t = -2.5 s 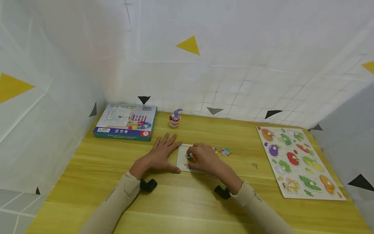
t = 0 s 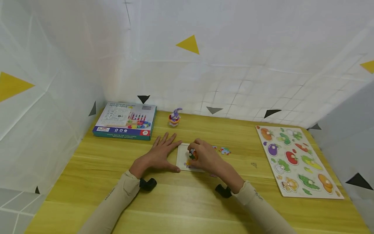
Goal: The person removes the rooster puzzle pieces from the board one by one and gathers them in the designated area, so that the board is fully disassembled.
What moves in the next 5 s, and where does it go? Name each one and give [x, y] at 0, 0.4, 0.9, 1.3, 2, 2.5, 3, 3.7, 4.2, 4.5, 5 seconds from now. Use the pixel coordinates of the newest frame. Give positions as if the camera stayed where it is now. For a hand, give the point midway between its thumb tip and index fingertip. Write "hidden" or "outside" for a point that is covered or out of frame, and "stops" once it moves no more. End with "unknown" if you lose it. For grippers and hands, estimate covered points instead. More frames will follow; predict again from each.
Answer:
green and yellow multicolored puzzle piece: [192, 153] [202, 153] [214, 154] [221, 155] [225, 158] [225, 159] hidden hidden [225, 158] stops
right hand: [192, 157] [202, 157] [214, 157] [221, 158] [225, 161] [224, 160] [214, 161] [197, 164] [192, 165] stops

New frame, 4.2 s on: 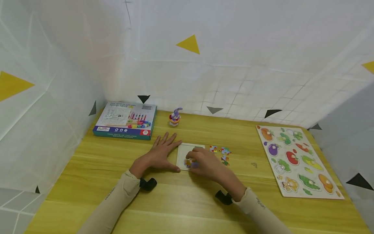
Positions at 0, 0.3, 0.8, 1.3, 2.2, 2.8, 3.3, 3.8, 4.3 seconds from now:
yellow and purple puzzle piece: [190, 163] [190, 163] [190, 164] [190, 163] [198, 163] [210, 165] [220, 167] [226, 172] [227, 174]
right hand: [192, 165] [190, 166] [191, 166] [191, 166] [199, 168] [212, 168] [221, 171] [226, 173] [227, 176]

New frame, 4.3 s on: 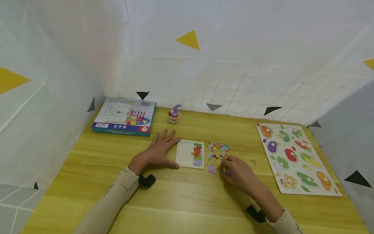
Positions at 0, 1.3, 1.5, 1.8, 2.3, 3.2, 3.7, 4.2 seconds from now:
right hand: [226, 173] [209, 158] [204, 155] [200, 151] [196, 151] [197, 152] [197, 147] [199, 146]

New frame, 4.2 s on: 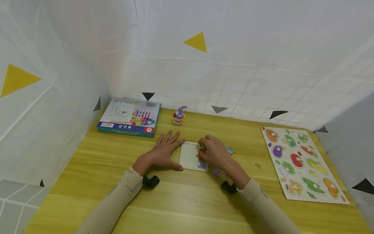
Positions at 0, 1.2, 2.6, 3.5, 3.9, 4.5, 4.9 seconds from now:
red and green puzzle piece: [203, 148] [218, 149] [239, 152] stops
right hand: [203, 149] [218, 151] [240, 153] [240, 153] [237, 150] [224, 149] [217, 151]

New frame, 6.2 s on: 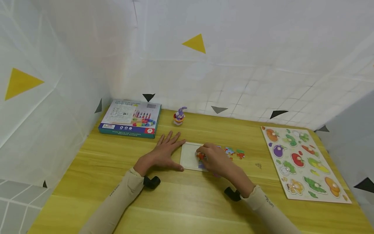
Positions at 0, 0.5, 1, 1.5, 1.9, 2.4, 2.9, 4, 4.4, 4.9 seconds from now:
orange and green puzzle piece: [201, 156] [201, 156] [201, 156] [203, 154] [207, 153] [215, 157] [223, 157] [238, 160] [241, 162] [240, 162]
right hand: [202, 156] [202, 157] [202, 158] [204, 156] [209, 156] [215, 157] [225, 160] [239, 164] [242, 165] [243, 166]

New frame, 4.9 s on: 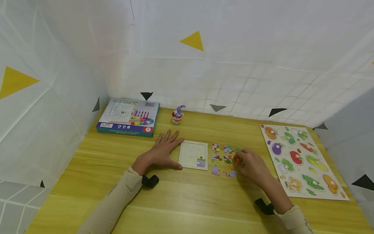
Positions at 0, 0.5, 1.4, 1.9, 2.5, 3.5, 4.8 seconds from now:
purple and green corner puzzle piece: [200, 162] [200, 162] [200, 162] [200, 163] [200, 162] [203, 162] [222, 168]
right hand: [242, 164] [236, 162] [211, 162] [202, 163] [201, 164] [204, 163] [221, 170]

